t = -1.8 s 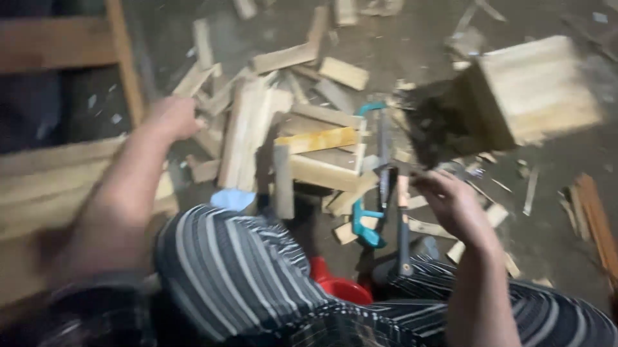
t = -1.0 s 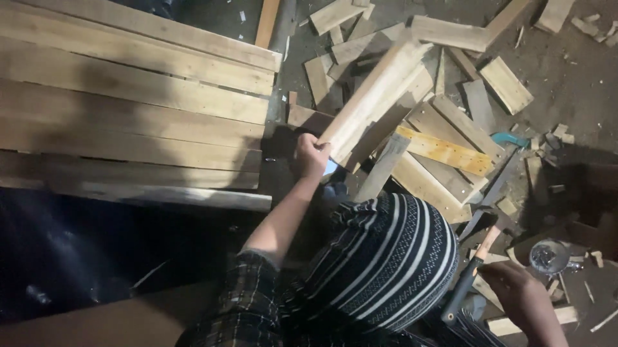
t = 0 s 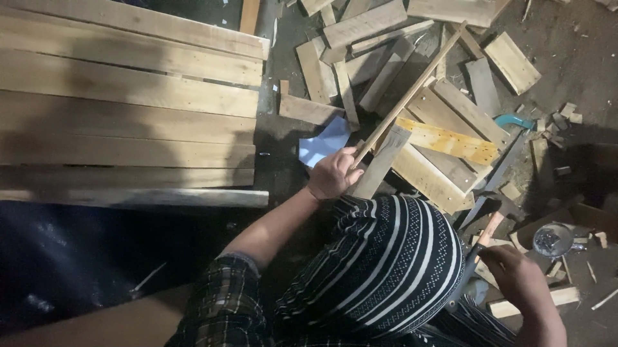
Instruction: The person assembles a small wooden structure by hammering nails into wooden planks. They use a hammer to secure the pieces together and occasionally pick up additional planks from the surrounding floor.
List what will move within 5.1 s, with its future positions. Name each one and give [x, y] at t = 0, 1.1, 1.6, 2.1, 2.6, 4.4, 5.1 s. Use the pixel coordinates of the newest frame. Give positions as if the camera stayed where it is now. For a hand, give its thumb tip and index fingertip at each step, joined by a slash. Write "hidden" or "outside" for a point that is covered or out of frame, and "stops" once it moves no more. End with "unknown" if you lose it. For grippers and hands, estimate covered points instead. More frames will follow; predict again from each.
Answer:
long pale wooden plank: [408, 94] [362, 68] stops
short brown wooden plank: [311, 111] [306, 123] [294, 103] [342, 105] [342, 128] stops
short pale wooden plank: hidden hidden hidden hidden hidden [501, 104] [477, 176]
left hand: [361, 169]/[351, 161] [296, 124]/[302, 116] [280, 114]/[280, 106] [324, 114]/[325, 108] [297, 112]/[300, 106] [540, 75]/[558, 68] [479, 144]/[494, 142]
right hand: [482, 260]/[480, 254] [479, 258]/[473, 252] [481, 258]/[475, 254] [487, 264]/[482, 254] [468, 263]/[462, 255] [530, 246]/[530, 238] [526, 256]/[525, 245]

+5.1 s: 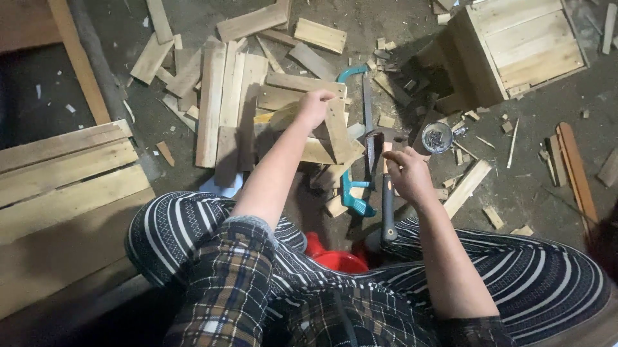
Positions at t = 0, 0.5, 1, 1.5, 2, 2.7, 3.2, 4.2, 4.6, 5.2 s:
narrow weathered wooden slat: [439, 194] [439, 194] [439, 194] [439, 194] [439, 194] [447, 181] [446, 181] [489, 102] [418, 109] [312, 129]
yellow plank with attached grey slat: [275, 115] [310, 115] [312, 117] [315, 104] [315, 101] [315, 98] [317, 97] [296, 107] stops
left hand: [325, 104]/[334, 97] [309, 99]/[311, 94] [309, 128]/[311, 102] [300, 117]/[300, 92] [301, 116]/[296, 95] [302, 113]/[298, 91] [303, 112]/[299, 91] [397, 103]/[396, 97] [366, 81]/[365, 83] [285, 98]/[283, 99]
right hand: [388, 161]/[384, 154] [387, 170]/[385, 160] [509, 149]/[508, 142] [549, 153]/[553, 142] [441, 168]/[438, 169] [418, 192]/[421, 189] [417, 183]/[415, 183] [464, 119]/[448, 127] [398, 143]/[402, 146] [329, 166]/[348, 148]

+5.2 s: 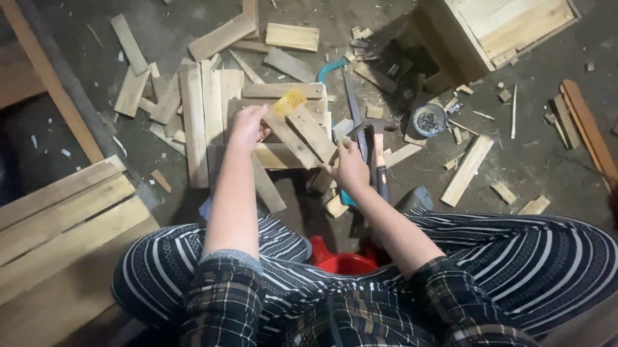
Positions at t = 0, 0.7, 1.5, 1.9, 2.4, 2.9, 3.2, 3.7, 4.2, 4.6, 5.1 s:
narrow weathered wooden slat: [291, 138] [311, 123] [313, 125] [310, 127] [311, 127] [313, 130] [310, 130] stops
yellow plank with attached grey slat: [275, 111] [275, 111] [258, 122] stops
left hand: [267, 106]/[266, 107] [289, 107]/[285, 100] [291, 124]/[283, 102] [293, 125]/[283, 102] [299, 121]/[288, 104] stops
right hand: [322, 168]/[339, 146] [330, 147]/[333, 145] [337, 148]/[339, 146] [333, 153]/[335, 152] [347, 140]/[344, 133] [303, 105]/[303, 102] [300, 101]/[297, 100] [295, 102]/[293, 102] [294, 100]/[292, 97] [293, 102]/[293, 95] [358, 168]/[382, 154]

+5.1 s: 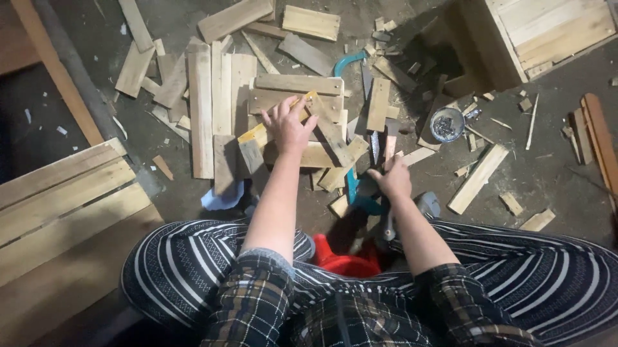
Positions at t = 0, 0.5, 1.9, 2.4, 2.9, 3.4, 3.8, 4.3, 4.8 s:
claw hammer with black grip: [389, 173] [402, 163] [321, 131] [341, 134] [345, 136] [346, 134] [342, 131] [324, 123] [327, 126]
left hand: [315, 117]/[306, 100] [316, 117]/[306, 99] [318, 117]/[306, 99] [317, 115]/[307, 99] [314, 107]/[308, 99] [312, 97]/[310, 97] stops
right hand: [371, 170]/[396, 157] [391, 154]/[394, 158] [338, 144]/[333, 110] [347, 148]/[351, 116] [347, 151]/[347, 122] [347, 151]/[348, 121] [346, 149]/[349, 118] [337, 143]/[337, 109] [335, 146]/[334, 112]

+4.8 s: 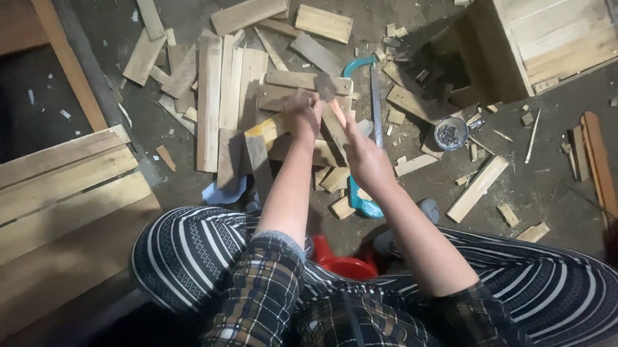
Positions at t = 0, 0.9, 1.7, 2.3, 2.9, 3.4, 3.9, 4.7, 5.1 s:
narrow weathered wooden slat: [335, 132] [333, 131] [336, 134] [335, 133] [341, 131] [372, 140] [400, 139] [404, 91] [343, 52]
yellow plank with attached grey slat: [278, 122] [278, 127] [278, 126] [292, 122] [296, 117] [329, 107] [361, 111] [366, 101] [302, 82]
claw hammer with black grip: [347, 125] [346, 134] [356, 147] [405, 168] [436, 186] [436, 186] [436, 186] [436, 186] hidden
left hand: [318, 103]/[313, 103] [313, 108]/[306, 106] [313, 103]/[310, 104] [268, 123]/[254, 117] [269, 137]/[248, 128] [288, 111]/[271, 87] [316, 121]/[294, 97] [310, 128]/[304, 110] [295, 117]/[287, 112]
right hand: [342, 148]/[344, 115] [344, 152]/[348, 119] [352, 158]/[352, 126] [397, 176]/[408, 152] [386, 149]/[396, 134] [363, 133]/[384, 105] [403, 123]/[421, 98] [448, 143]/[451, 103] [369, 136]/[377, 117]

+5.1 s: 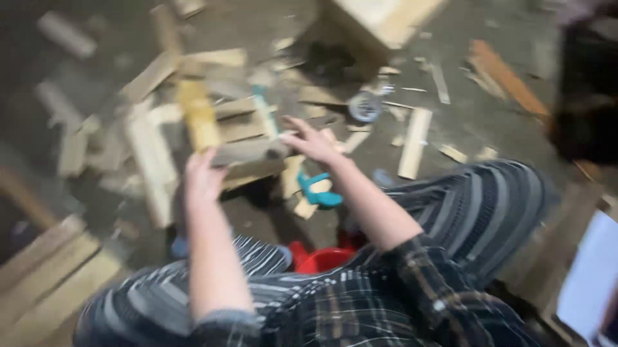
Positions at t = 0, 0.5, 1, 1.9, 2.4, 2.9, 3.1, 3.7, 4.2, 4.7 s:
narrow weathered wooden slat: [227, 77] [221, 81] [255, 110] [260, 110] [247, 110] [247, 111] [242, 107] [258, 90] [264, 107] [265, 113]
yellow plank with attached grey slat: [198, 116] [197, 120] [226, 136] [212, 135] stops
left hand: [214, 147]/[207, 145] [196, 150]/[207, 153] [220, 161]/[225, 164] [243, 161]/[214, 151] [219, 129]/[196, 115] [218, 118]/[206, 104] [214, 107]/[197, 94] [261, 93]/[258, 83] [277, 105]/[269, 105] [277, 109]/[271, 107]
right hand: [281, 137]/[286, 118] [282, 150]/[278, 138] [291, 151]/[290, 138] [284, 114]/[295, 106] [278, 111]/[277, 107] [277, 115]/[276, 114] [274, 119]/[273, 117] [261, 99]/[270, 92] [267, 110]/[270, 113] [270, 111]/[279, 115]

